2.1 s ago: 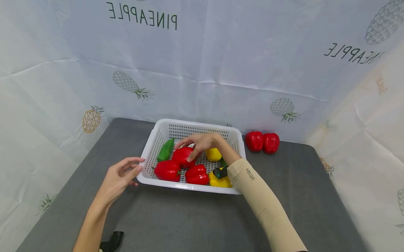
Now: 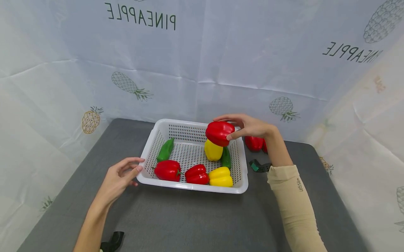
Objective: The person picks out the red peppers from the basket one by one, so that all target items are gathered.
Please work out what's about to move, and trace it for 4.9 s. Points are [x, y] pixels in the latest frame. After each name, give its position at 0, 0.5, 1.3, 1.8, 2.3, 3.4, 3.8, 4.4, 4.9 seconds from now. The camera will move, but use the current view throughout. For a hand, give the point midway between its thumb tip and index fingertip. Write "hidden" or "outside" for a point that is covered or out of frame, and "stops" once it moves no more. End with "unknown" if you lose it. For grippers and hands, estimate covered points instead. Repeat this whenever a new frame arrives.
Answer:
red bell pepper: [220, 133] [239, 131] [272, 133] [286, 136] [292, 141] [292, 152] stops
right hand: [221, 132] [242, 129] [276, 131] [292, 134] [297, 138] [296, 149] [293, 150] [294, 147] [298, 146]

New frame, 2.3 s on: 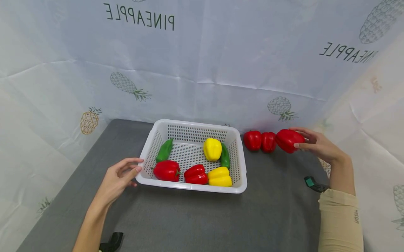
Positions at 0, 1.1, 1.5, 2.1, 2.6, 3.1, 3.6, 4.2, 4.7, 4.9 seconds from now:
red bell pepper: [290, 141] [290, 152] [289, 154] [288, 153] [288, 152] [287, 151] [285, 148] [284, 145] stops
right hand: [295, 138] [294, 149] [291, 150] [293, 147] [296, 146] [295, 145] [294, 144] [293, 140] stops

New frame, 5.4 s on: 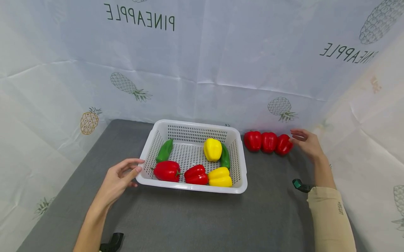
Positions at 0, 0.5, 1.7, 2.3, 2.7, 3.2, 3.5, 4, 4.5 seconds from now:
right hand: [293, 134] [287, 126] [247, 117] [227, 117] [205, 124] [183, 136] [174, 147] [166, 159] [163, 169]

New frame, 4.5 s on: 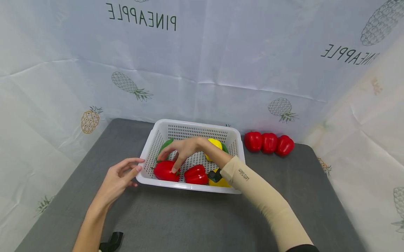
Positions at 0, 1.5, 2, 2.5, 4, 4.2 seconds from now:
red bell pepper: [167, 171] [169, 164] [178, 152] [196, 140] [255, 143] [259, 147]
right hand: [163, 168] [168, 162] [178, 148] [198, 137] [258, 141] [262, 145]

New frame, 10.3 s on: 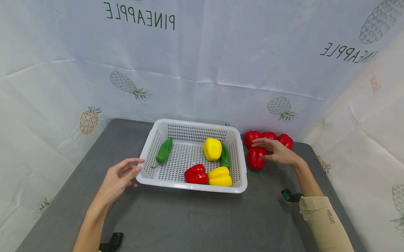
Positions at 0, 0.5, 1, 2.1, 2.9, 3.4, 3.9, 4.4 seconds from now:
right hand: [258, 152] [257, 152] [257, 152] [255, 144] [239, 140] [221, 139] [203, 147] [194, 153]

